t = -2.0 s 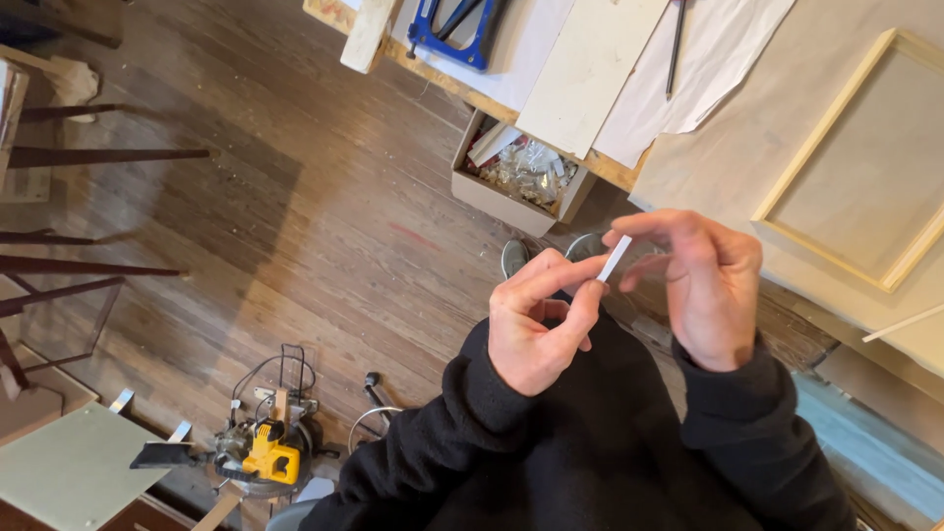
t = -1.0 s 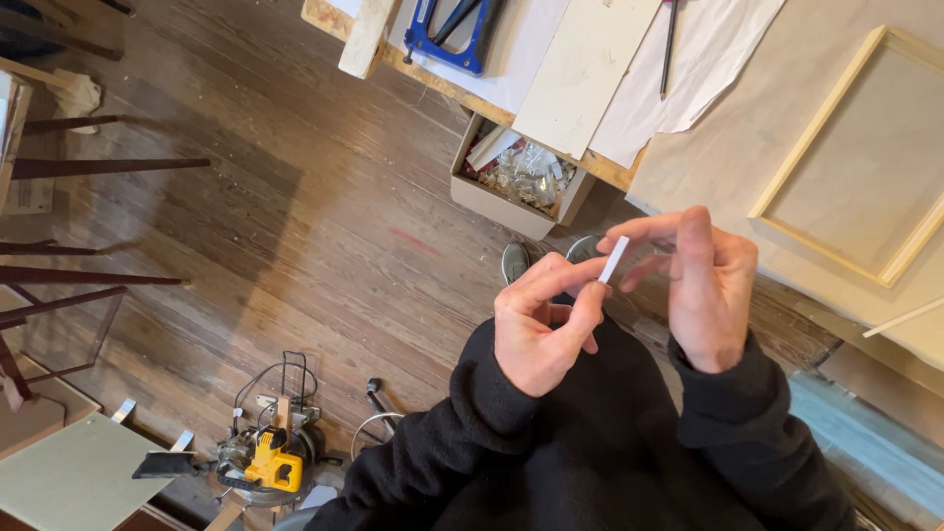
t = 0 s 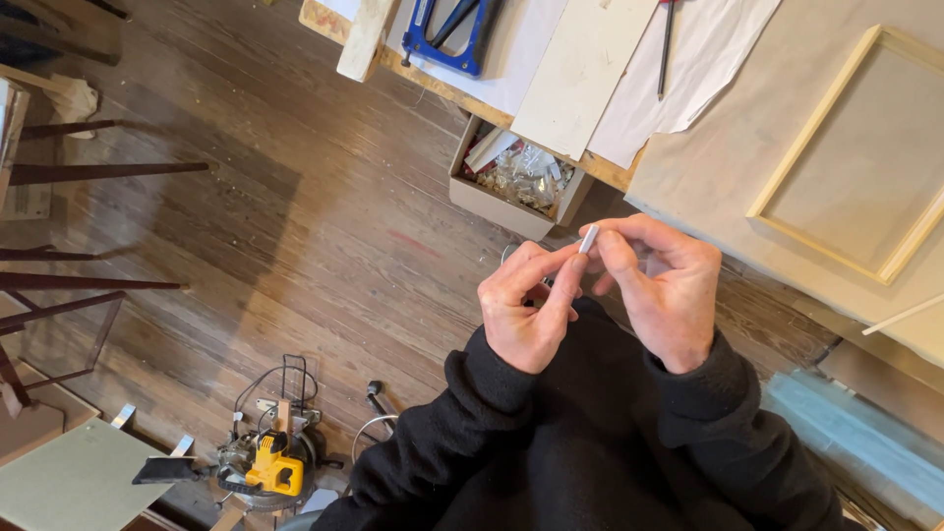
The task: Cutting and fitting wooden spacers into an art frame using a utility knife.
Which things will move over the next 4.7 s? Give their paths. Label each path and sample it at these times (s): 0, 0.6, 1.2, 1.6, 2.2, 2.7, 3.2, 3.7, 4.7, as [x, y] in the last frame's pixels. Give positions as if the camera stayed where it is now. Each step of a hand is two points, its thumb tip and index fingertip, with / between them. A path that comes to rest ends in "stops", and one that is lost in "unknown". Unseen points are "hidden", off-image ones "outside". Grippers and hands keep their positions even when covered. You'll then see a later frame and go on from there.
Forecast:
short thin wooden spacer strip: [587, 243] [581, 242] [588, 259] [559, 347] [563, 248] [490, 288] [436, 299] [230, 387] [300, 373]
left hand: [582, 259]/[585, 239] [576, 259]/[577, 234] [585, 277]/[593, 256] [586, 281]/[594, 259] [557, 266]/[563, 241] [485, 276]/[483, 262] [436, 281]/[434, 270] [190, 408]/[188, 404] [312, 366]/[303, 364]
right hand: [602, 231]/[588, 237] [590, 237]/[596, 223] [592, 244]/[598, 241] [593, 251]/[597, 253] [566, 248]/[577, 230] [477, 264]/[479, 257] [432, 264]/[428, 263] [469, 179]/[472, 177] [523, 194]/[518, 186]

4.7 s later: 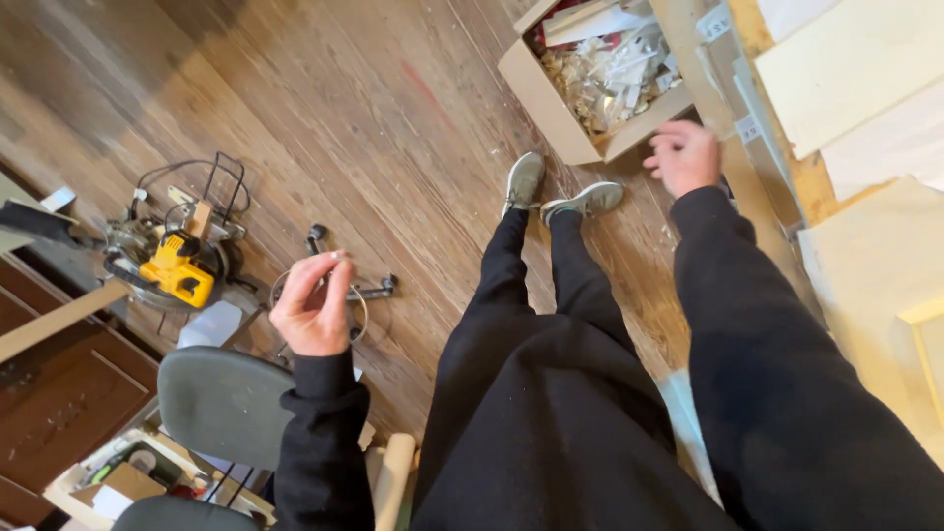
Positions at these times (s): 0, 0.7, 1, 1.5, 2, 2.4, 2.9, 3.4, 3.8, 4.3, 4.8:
short thin wooden spacer strip: [333, 265] [891, 366] outside outside outside outside [918, 395] [873, 352] [876, 338] [887, 348] [887, 348]
left hand: [350, 261]/[340, 256] [780, 308]/[793, 277] [831, 344]/[834, 323] [903, 410]/[919, 411] [926, 410]/[934, 412] [914, 398]/[911, 377] [871, 347]/[868, 349] [828, 343]/[846, 343] [638, 296]/[653, 279] [750, 309]/[771, 294] [767, 262]/[801, 241]
right hand: [664, 144]/[659, 129] [852, 380]/[864, 377] [906, 399]/[918, 396] [941, 415]/outside outside [939, 434]/outside [903, 422]/[917, 422] [842, 369]/[851, 365] [850, 361]/[855, 353] [931, 429]/outside [902, 413]/outside

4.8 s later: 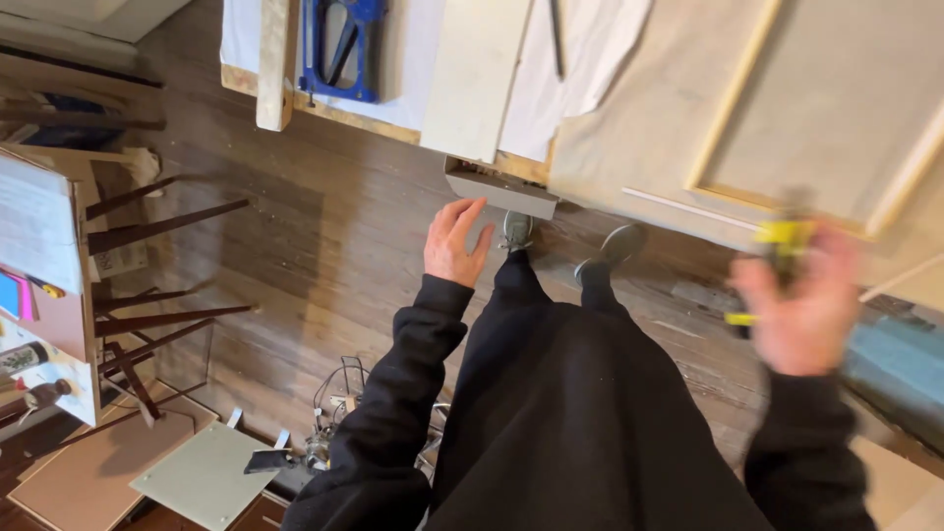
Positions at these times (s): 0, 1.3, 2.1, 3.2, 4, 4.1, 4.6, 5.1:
yellow and black utility knife: [773, 265] [444, 162] [447, 166] [550, 220] [691, 241] stops
left hand: [493, 222]/[488, 197] [477, 186]/[482, 153] [472, 184]/[477, 146] [512, 225]/[524, 200] [640, 233]/[660, 201] [642, 230]/[661, 200] [642, 225]/[663, 198] [646, 227]/[671, 196]
right hand: [745, 254]/[824, 211] [473, 186]/[489, 149] [473, 187]/[487, 149] [555, 239]/[581, 197] [665, 244]/[693, 211] stops

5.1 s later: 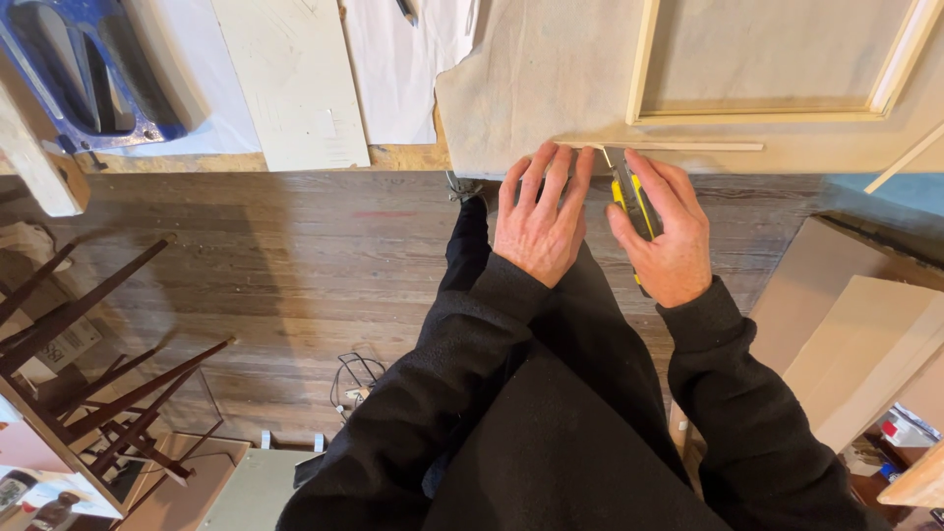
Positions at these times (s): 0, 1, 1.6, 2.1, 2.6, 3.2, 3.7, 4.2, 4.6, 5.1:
yellow and black utility knife: [634, 211] [635, 207] [569, 240] [376, 225] [364, 223] [364, 219] [362, 224] [355, 222] [351, 224] [459, 250]
left hand: [576, 192]/[592, 146] [568, 180]/[594, 140] [510, 217]/[524, 183] [367, 222]/[338, 184] [362, 220]/[332, 179] [370, 226]/[331, 178] [359, 222]/[323, 176] [333, 227]/[310, 181] [334, 225]/[309, 184] [370, 229]/[357, 201]
right hand: [606, 203]/[626, 150] [612, 201]/[630, 147] [547, 227]/[568, 171] [363, 223]/[346, 174] [353, 223]/[336, 174] [352, 224]/[339, 173] [348, 227]/[338, 176] [342, 232]/[324, 181] [342, 232]/[322, 182] [446, 245]/[448, 191]

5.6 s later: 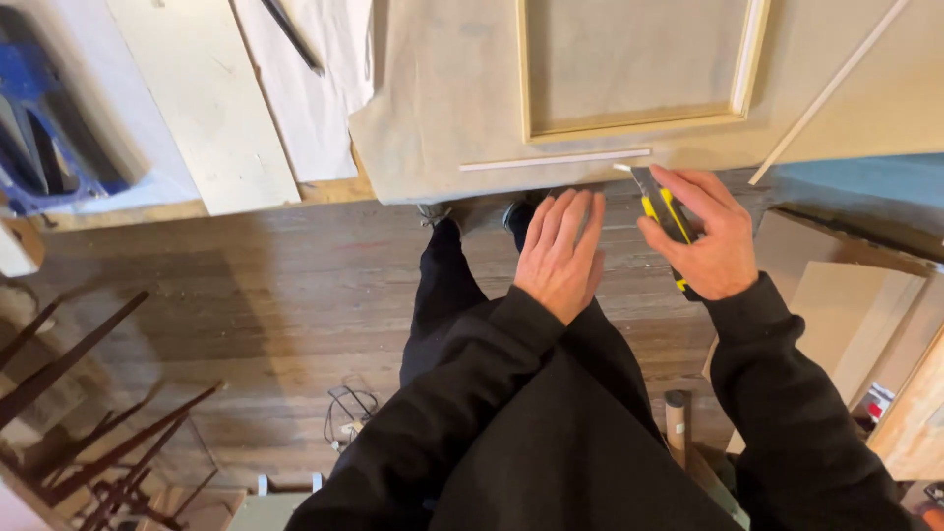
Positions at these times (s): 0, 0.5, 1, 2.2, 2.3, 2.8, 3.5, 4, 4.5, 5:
yellow and black utility knife: [667, 224] [687, 204] [686, 201] [683, 197] [683, 198] [688, 197] [931, 94] [909, 122] stops
left hand: [593, 245]/[600, 197] [615, 207]/[624, 161] [611, 199]/[633, 156] [611, 196]/[635, 150] [612, 195]/[636, 150] [611, 193]/[637, 151] [618, 221]/[627, 163] [598, 213]/[624, 177] [578, 219]/[606, 183] [579, 216]/[601, 181]
right hand: [640, 218]/[654, 169] [659, 202]/[667, 155] [656, 200]/[666, 152] [658, 199]/[665, 150] [659, 199]/[665, 151] [664, 198]/[671, 152] outside [657, 173]/[651, 163] [624, 166]/[621, 165] [624, 163]/[620, 159]

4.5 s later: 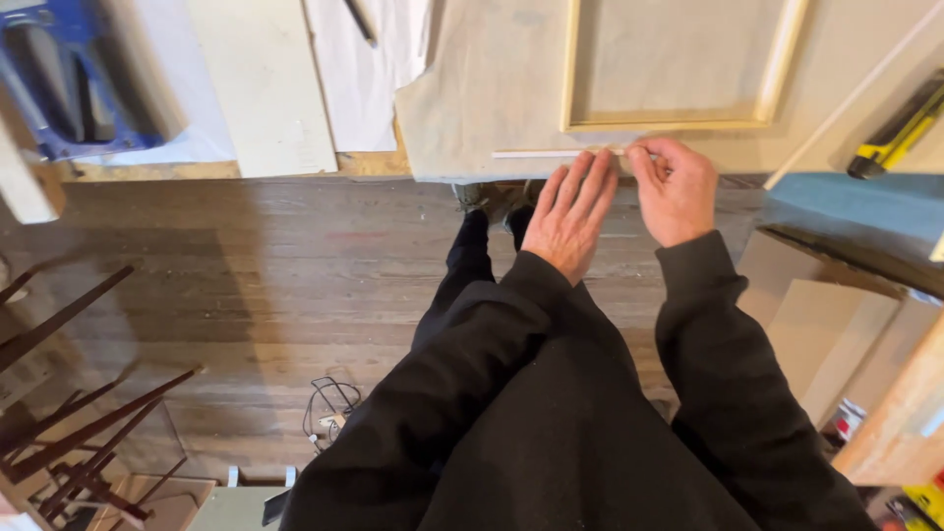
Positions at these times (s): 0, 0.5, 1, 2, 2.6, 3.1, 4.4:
short thin wooden spacer strip: [578, 153] [578, 153] [578, 153] [578, 153] [578, 153] [600, 163] [196, 483]
left hand: [586, 203]/[617, 165] [587, 200]/[612, 163] [585, 202]/[610, 164] [574, 204]/[590, 177] [602, 190]/[616, 164] [592, 164]/[605, 160] [231, 453]/[195, 427]
right hand: [634, 153]/[631, 152] [634, 150]/[631, 147] [614, 160]/[611, 153] [545, 157]/[548, 157] [655, 191]/[651, 186] [691, 211]/[693, 200] [175, 463]/[145, 472]

